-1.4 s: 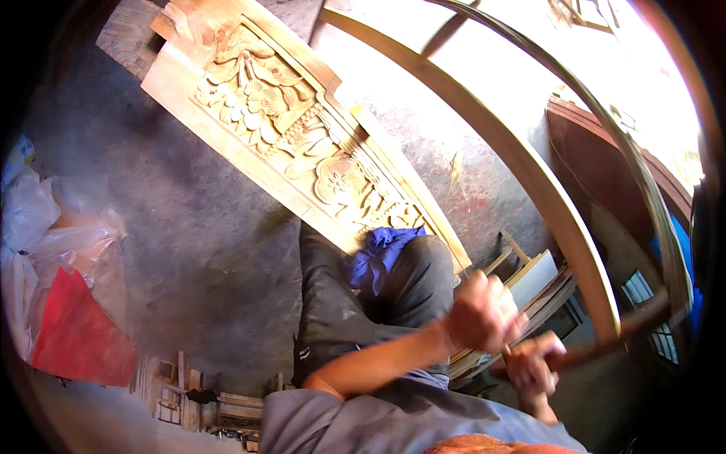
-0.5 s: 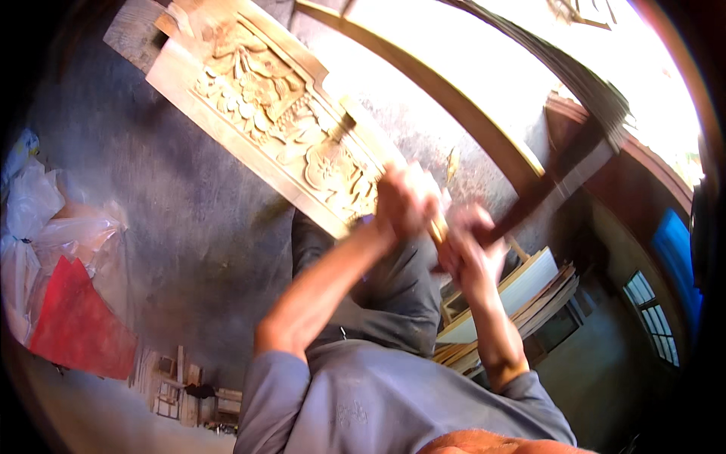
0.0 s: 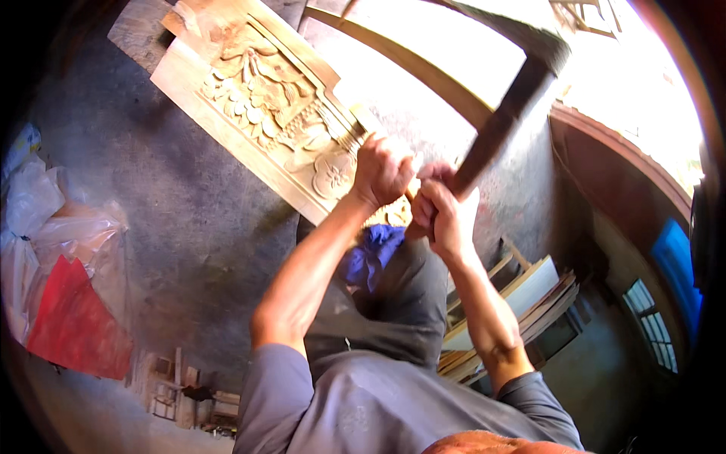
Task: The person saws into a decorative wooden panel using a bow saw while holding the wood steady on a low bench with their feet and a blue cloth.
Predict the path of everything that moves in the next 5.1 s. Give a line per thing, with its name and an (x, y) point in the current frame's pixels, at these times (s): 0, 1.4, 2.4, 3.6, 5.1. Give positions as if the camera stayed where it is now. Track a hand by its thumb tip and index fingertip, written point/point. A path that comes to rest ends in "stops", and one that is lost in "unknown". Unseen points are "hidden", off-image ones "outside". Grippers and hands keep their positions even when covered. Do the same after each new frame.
wooden bow saw: (431, 75) (503, 128) (427, 83) (504, 137) (515, 165)
left hand: (424, 170)/(410, 179) (500, 273)/(475, 280) (423, 188)/(401, 186) (431, 233)/(415, 189) (517, 322)/(492, 327)
right hand: (432, 190)/(433, 194) (516, 311)/(519, 312) (433, 195)/(432, 192) (500, 305)/(496, 296) (531, 358)/(530, 364)

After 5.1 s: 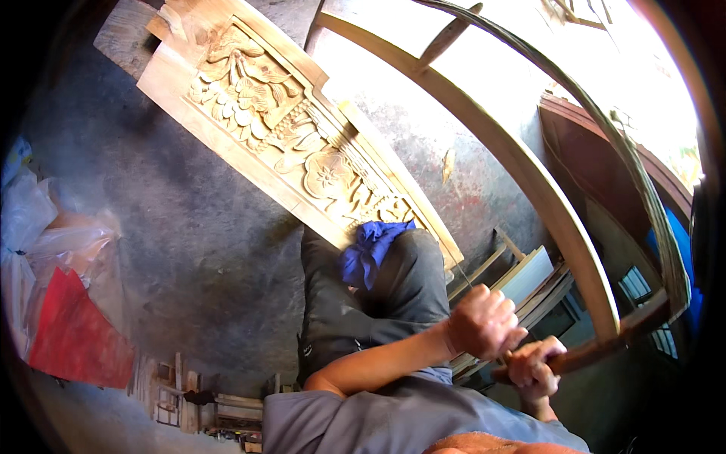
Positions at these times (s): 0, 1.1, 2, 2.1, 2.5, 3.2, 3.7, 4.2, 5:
wooden bow saw: (516, 157) (502, 149) (446, 88) (451, 98) (449, 97) (450, 111) (446, 78) (513, 143) (449, 82)
left hand: (519, 318)/(494, 323) (517, 320)/(496, 326) (434, 177)/(418, 188) (445, 195)/(428, 204) (444, 195)/(426, 203) (440, 198)/(426, 203) (449, 199)/(437, 171) (504, 306)/(486, 301) (429, 175)/(415, 184)
right hand: (534, 354)/(533, 360) (533, 360)/(534, 366) (447, 206)/(448, 210) (456, 223)/(459, 224) (457, 225)/(460, 228) (457, 233)/(456, 232) (459, 207)/(458, 203) (524, 327)/(523, 322) (441, 189)/(436, 190)

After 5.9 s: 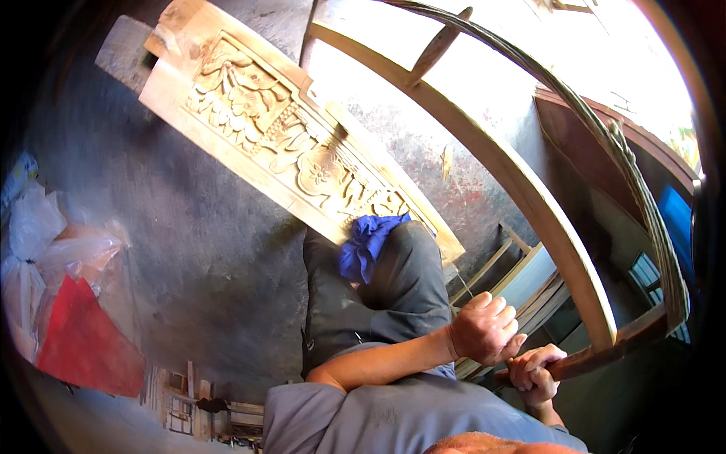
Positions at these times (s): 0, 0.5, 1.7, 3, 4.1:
wooden bow saw: (503, 162) (493, 151) (497, 151) (509, 170) (427, 60)
left hand: (517, 325)/(498, 328) (503, 298)/(487, 301) (503, 300)/(487, 303) (523, 326)/(499, 328) (385, 180)/(377, 147)
right hand: (537, 366)/(534, 377) (523, 332)/(522, 336) (524, 332)/(523, 337) (544, 361)/(536, 373) (452, 217)/(445, 193)

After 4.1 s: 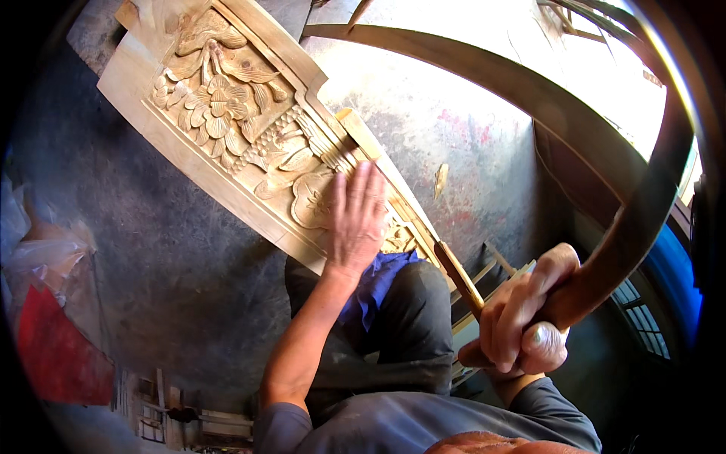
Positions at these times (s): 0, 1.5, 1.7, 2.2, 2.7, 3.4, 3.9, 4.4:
wooden bow saw: (533, 96) (530, 162) (497, 126) (501, 113) (527, 162) (489, 129) (511, 172) (532, 199)
left hand: (389, 212)/(385, 173) (504, 299)/(479, 298) (474, 249)/(451, 251) (466, 223)/(439, 229) (511, 304)/(479, 305) (462, 229)/(438, 236) (501, 311)/(467, 303) (535, 372)/(503, 362)
right hand: (543, 336)/(524, 289) (525, 329)/(517, 322) (497, 275)/(488, 274) (491, 256)/(481, 251) (531, 339)/(527, 336) (484, 266)/(480, 271) (514, 337)/(512, 337) (541, 397)/(537, 396)

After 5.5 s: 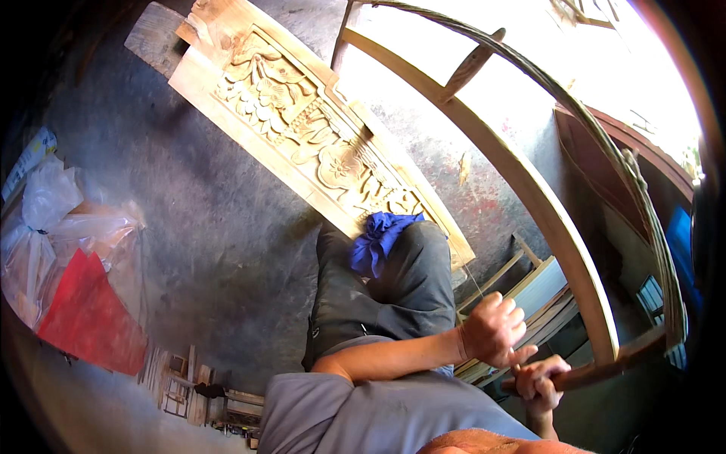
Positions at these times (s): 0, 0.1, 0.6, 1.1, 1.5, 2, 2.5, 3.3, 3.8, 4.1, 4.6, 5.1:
wooden bow saw: (522, 176) (512, 162) (457, 90) (535, 172) (500, 156) (458, 101) (454, 101) (489, 155) (461, 100) (513, 162) (520, 171) (495, 139)
left hand: (537, 345)/(507, 337) (522, 313)/(494, 306) (450, 186)/(430, 193) (529, 324)/(501, 317) (494, 275)/(461, 267) (454, 195)/(427, 198) (453, 199)/(424, 196) (489, 266)/(454, 259) (464, 204)/(437, 200) (524, 326)/(491, 309) (531, 341)/(498, 324) (500, 272)/(465, 262)
right hand: (543, 376)/(539, 377) (527, 349)/(526, 350) (466, 206)/(467, 202) (545, 375)/(537, 374) (500, 298)/(501, 298) (457, 204)/(451, 212) (460, 211)/(453, 215) (497, 283)/(492, 295) (473, 217)/(471, 218) (531, 342)/(525, 344) (542, 364)/(537, 368) (509, 289)/(507, 294)

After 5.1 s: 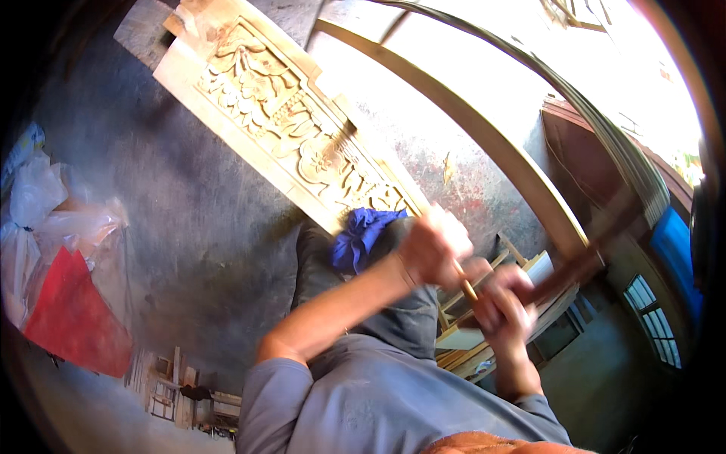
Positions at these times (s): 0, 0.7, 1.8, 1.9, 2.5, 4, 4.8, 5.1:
wooden bow saw: (485, 133) (509, 177) (496, 148) (507, 159) (512, 182) (455, 104) (511, 185) (448, 97)
left hand: (488, 268)/(452, 258) (524, 350)/(484, 328) (500, 297)/(467, 280) (513, 324)/(478, 302) (515, 340)/(480, 318) (449, 213)/(427, 213) (518, 344)/(482, 330) (446, 199)/(415, 194)
right hand: (498, 285)/(496, 290) (535, 370)/(523, 378) (508, 314)/(506, 320) (524, 343)/(520, 349) (524, 360)/(516, 364) (463, 231)/(461, 233) (532, 367)/(522, 369) (448, 206)/(442, 208)

